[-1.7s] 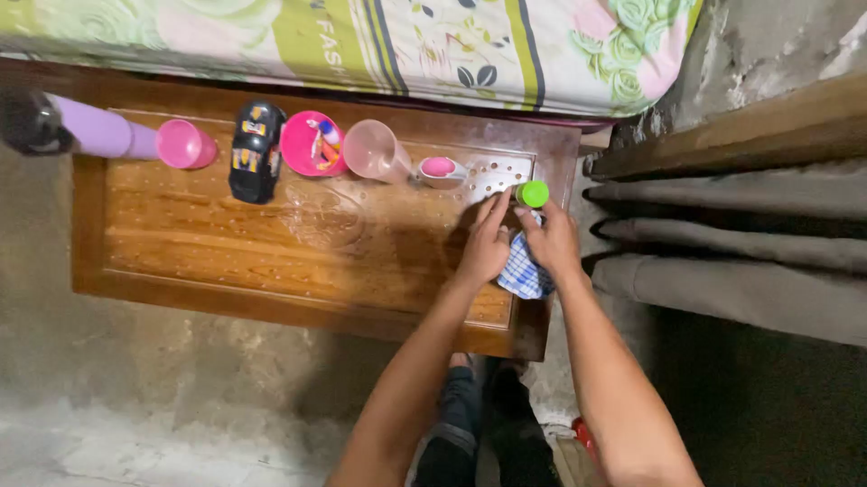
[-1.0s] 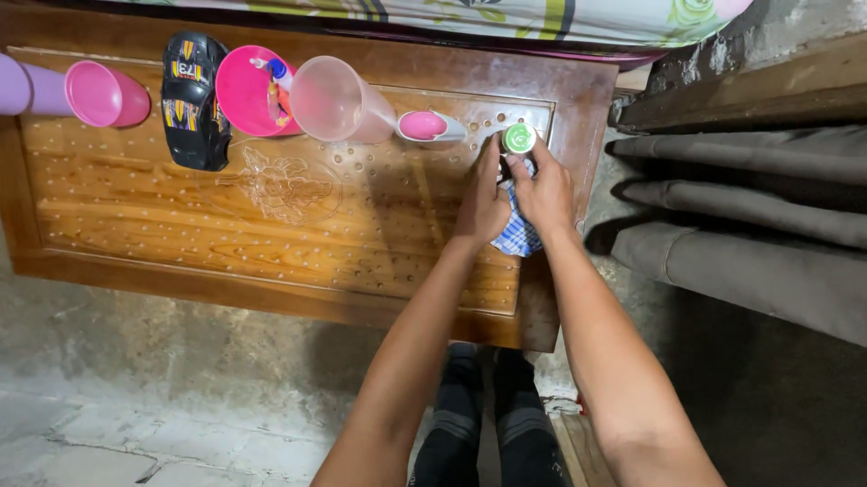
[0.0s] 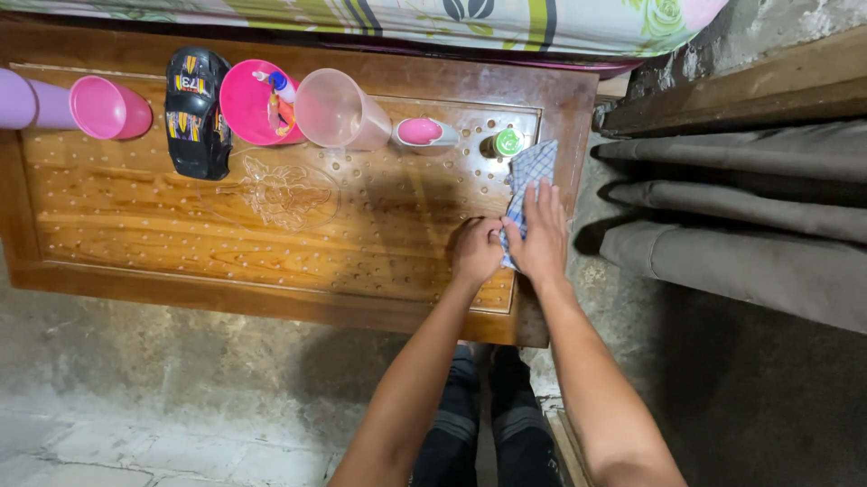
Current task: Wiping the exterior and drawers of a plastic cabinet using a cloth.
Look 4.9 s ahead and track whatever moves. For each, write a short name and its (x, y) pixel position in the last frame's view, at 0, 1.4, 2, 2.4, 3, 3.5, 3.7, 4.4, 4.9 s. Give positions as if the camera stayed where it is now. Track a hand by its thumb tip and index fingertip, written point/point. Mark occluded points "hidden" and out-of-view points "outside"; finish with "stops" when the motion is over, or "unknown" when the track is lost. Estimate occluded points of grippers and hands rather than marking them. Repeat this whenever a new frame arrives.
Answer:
left hand: (496, 230)/(501, 225) (536, 114)/(600, 106) outside outside outside outside outside outside outside
right hand: (507, 220)/(532, 183) (714, 176)/(690, 112) (670, 141)/outside outside outside outside outside outside outside

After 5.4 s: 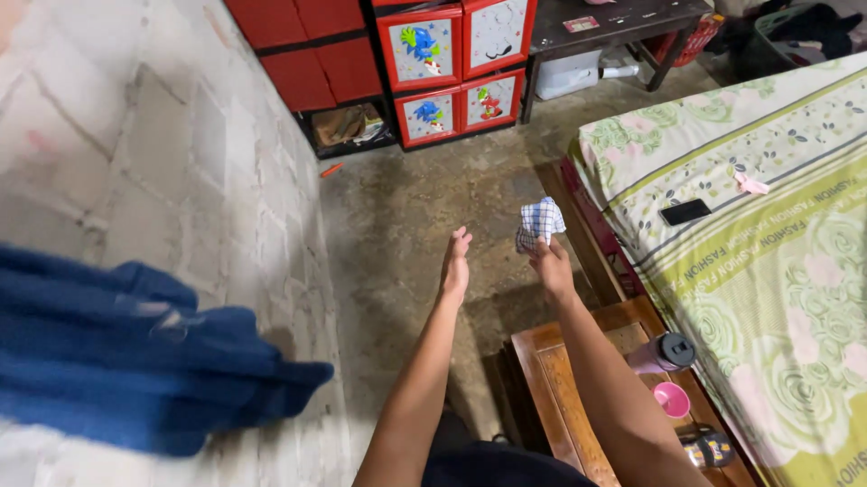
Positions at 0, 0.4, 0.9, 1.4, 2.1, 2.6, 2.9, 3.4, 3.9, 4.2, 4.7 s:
blue and white checked cloth: (539, 223) (536, 192) (557, 170) (578, 142) (607, 112) (613, 79) (583, 51) (530, 22) (489, 3) (452, 9) (383, 2)
left hand: (454, 235)/(461, 226) (454, 188)/(464, 184) (479, 134)/(493, 133) (515, 99)/(527, 104) (558, 75)/(569, 81) (564, 59)/(574, 66) (535, 38)/(543, 44) (483, 26)/(490, 31) (448, 20)/(448, 22) (412, 23)/(412, 28) (344, 24)/(348, 30)
right hand: (541, 238)/(534, 230) (534, 205)/(530, 198) (552, 179)/(549, 175) (574, 152)/(569, 151) (601, 118)/(598, 124) (606, 85)/(600, 93) (579, 59)/(574, 61) (531, 30)/(524, 33) (495, 9)/(488, 11) (460, 12)/(456, 17) (391, 5)/(389, 9)

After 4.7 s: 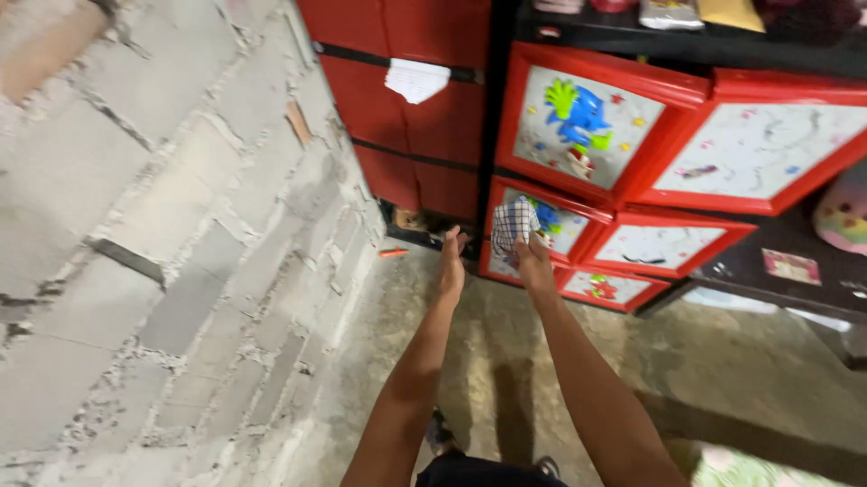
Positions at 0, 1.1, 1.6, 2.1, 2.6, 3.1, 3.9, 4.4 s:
blue and white checked cloth: (513, 225) (401, 159) (383, 147) (384, 110) (355, 32) outside outside outside
left hand: (448, 235)/(454, 225) (357, 164)/(362, 157) (375, 133)/(377, 125) (373, 94)/(378, 92) (353, 42)/(352, 25) outside outside (295, 5)/outside
right hand: (520, 238)/(518, 231) (411, 168)/(405, 169) (383, 129)/(383, 128) (392, 93)/(394, 96) (352, 56)/(342, 27) (347, 3)/outside outside (364, 41)/outside

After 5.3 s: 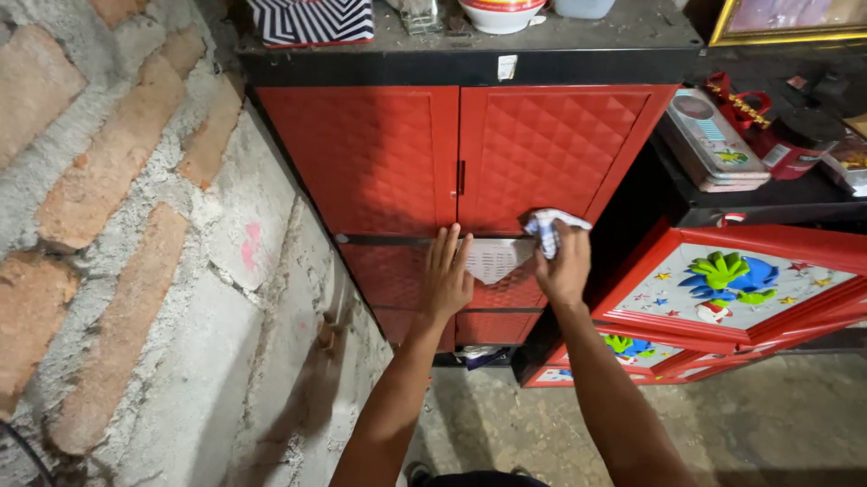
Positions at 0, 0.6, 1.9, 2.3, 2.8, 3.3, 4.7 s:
blue and white checked cloth: (553, 227) (540, 228) (429, 227) (434, 221) (433, 220) (393, 231) (347, 133)
left hand: (464, 268)/(467, 233) (461, 267)/(459, 235) (418, 245)/(424, 247) (467, 249)/(448, 211) (468, 235)/(450, 209) (423, 232)/(382, 216) (395, 148)/(367, 109)
right hand: (540, 250)/(558, 221) (534, 250)/(538, 222) (451, 258)/(428, 231) (474, 245)/(463, 217) (477, 244)/(480, 209) (491, 256)/(494, 215) (468, 147)/(475, 88)

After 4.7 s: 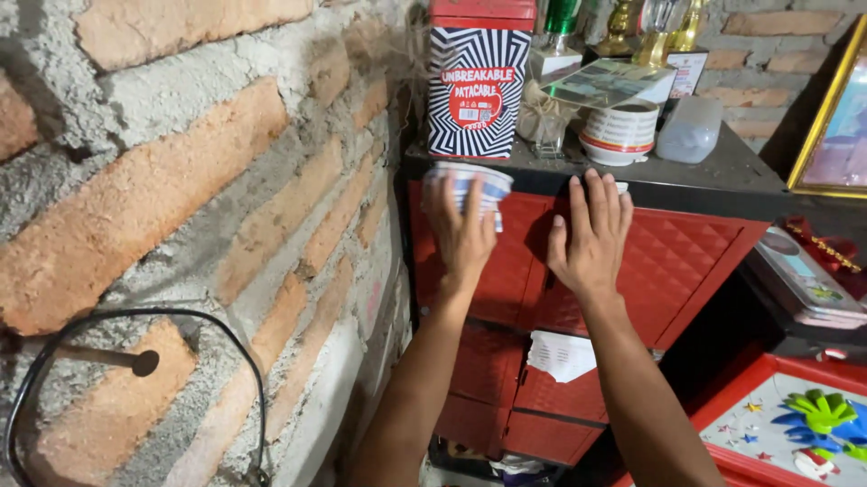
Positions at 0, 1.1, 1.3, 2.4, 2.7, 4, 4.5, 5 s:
blue and white checked cloth: (469, 191) (465, 198) (457, 193) (506, 197) (556, 184) (696, 187) (739, 200) (691, 190)
left hand: (498, 211)/(491, 177) (489, 212)/(468, 181) (475, 202)/(447, 173) (529, 211)/(508, 177) (585, 212)/(574, 167) (631, 221)/(667, 184) (635, 226)/(656, 198) (630, 219)/(639, 202)
right hand: (559, 218)/(577, 180) (579, 220)/(598, 182) (578, 220)/(598, 181) (586, 216)/(609, 177) (581, 221)/(604, 180) (643, 210)/(697, 175) (695, 216)/(748, 186) (646, 211)/(672, 172)

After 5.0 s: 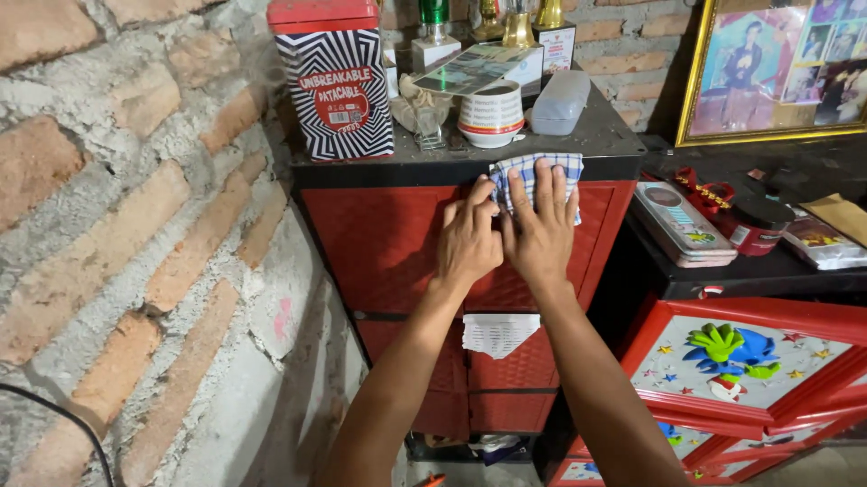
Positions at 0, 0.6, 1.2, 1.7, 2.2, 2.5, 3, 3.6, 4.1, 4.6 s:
blue and white checked cloth: (536, 183) (585, 180) (578, 217) (583, 207) (581, 228) (594, 193) (583, 220) (582, 192) (560, 194) (560, 195)
left hand: (492, 223)/(492, 206) (505, 228)/(510, 178) (512, 232)/(513, 184) (517, 231)/(515, 182) (515, 228)/(513, 181) (514, 232)/(516, 186) (511, 229)/(514, 183) (510, 240)/(514, 189) (510, 253)/(512, 210) (518, 258)/(525, 222)
right hand: (506, 211)/(513, 170) (567, 216)/(571, 172) (576, 223)/(600, 199) (585, 209)/(589, 199) (584, 229)/(598, 209) (596, 197)/(613, 172) (589, 221)/(602, 196) (560, 215)/(598, 177) (539, 225)/(531, 188) (540, 225)/(544, 184)

